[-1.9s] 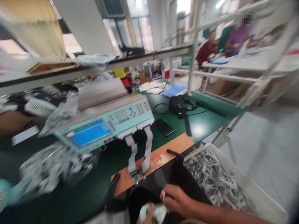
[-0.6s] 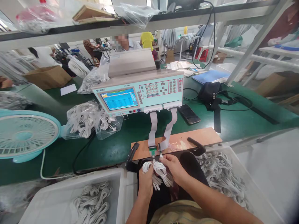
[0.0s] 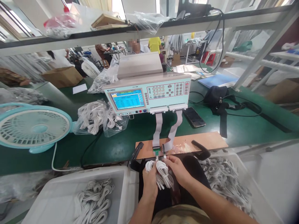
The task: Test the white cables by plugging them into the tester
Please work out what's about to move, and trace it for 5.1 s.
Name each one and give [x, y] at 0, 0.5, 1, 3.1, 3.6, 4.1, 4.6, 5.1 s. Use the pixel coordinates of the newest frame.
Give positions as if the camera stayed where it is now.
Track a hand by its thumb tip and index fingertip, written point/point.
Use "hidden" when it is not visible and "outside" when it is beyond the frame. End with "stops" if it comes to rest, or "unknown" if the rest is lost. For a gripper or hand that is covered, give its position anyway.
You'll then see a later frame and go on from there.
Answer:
coiled white cable: [150, 168] [151, 166] [151, 163] hidden [165, 173] [164, 171] stops

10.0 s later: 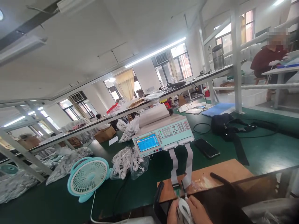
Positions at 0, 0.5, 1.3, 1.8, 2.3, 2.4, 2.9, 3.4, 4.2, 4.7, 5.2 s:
coiled white cable: outside outside [206, 219] outside outside [195, 218] [191, 214] [190, 212] [191, 213] [190, 213] hidden
coiled white cable: outside outside outside outside outside outside outside outside [180, 217] [182, 219] outside
left hand: [180, 200]/[181, 198] [184, 222]/[186, 222] outside outside [191, 212]/[192, 214] [189, 209]/[190, 211] [187, 206]/[189, 211] [182, 201]/[185, 210] [179, 194]/[184, 205] [181, 194]/[183, 206] [196, 221]/[193, 219]
right hand: [185, 201]/[190, 210] outside [208, 219]/outside outside [197, 209]/[199, 219] [193, 202]/[196, 210] [186, 198]/[188, 206] [184, 194]/[187, 203] [184, 194]/[185, 203] [184, 196]/[188, 205] outside

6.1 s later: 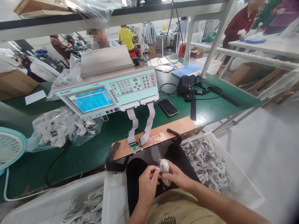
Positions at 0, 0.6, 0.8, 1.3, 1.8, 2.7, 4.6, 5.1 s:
coiled white cable: [165, 170] [149, 193] [149, 190] [143, 165] [142, 161] [142, 161] [143, 162] [145, 159]
left hand: [159, 169]/[159, 170] [148, 168]/[147, 173] [146, 168]/[145, 172] [137, 157]/[138, 157] [135, 155]/[139, 160] [134, 155]/[139, 160] unknown
right hand: [163, 176]/[160, 163] [152, 187]/[147, 189] [148, 181]/[147, 185] [141, 153]/[143, 158] [139, 151]/[142, 156] [139, 152]/[142, 156] [141, 152]/[143, 155] [143, 153]/[145, 153]

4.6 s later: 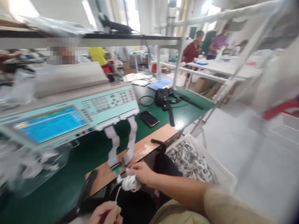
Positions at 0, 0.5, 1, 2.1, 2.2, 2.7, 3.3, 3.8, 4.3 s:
coiled white cable: [130, 184] [132, 180] [129, 185] [127, 186] [127, 188] [147, 193] hidden hidden hidden
coiled white cable: hidden hidden hidden outside outside [139, 215] [156, 219] outside [146, 208]
right hand: [126, 173]/[129, 176] [128, 173]/[131, 172] [124, 173]/[126, 175] [122, 175]/[125, 177] [122, 175]/[126, 179] [143, 181]/[149, 184] [159, 212]/[156, 212] [158, 219]/[158, 223] [144, 190]/[144, 193]

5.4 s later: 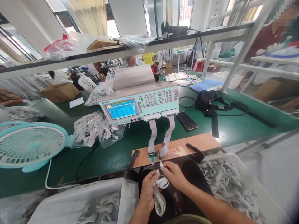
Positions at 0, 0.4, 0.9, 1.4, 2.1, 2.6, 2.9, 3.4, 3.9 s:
coiled white cable: [162, 183] [162, 183] [158, 176] [158, 175] [159, 174] [161, 178] [194, 187] hidden hidden
coiled white cable: [159, 203] [150, 199] [153, 194] [154, 193] [156, 187] [158, 197] [168, 201] [180, 200] [175, 201]
left hand: [160, 173]/[160, 172] [161, 173]/[160, 178] [154, 167]/[156, 173] [155, 167]/[157, 170] [156, 164]/[156, 171] [158, 168]/[158, 172] [159, 173]/[165, 179] [173, 176]/[175, 176] [174, 188]/[171, 182]
right hand: [162, 168]/[163, 172] [161, 167]/[164, 173] [160, 166]/[163, 170] [159, 165]/[163, 171] [159, 165]/[160, 171] [160, 170]/[164, 175] [189, 176]/[194, 183] [180, 191]/[178, 192] [177, 185]/[179, 185]

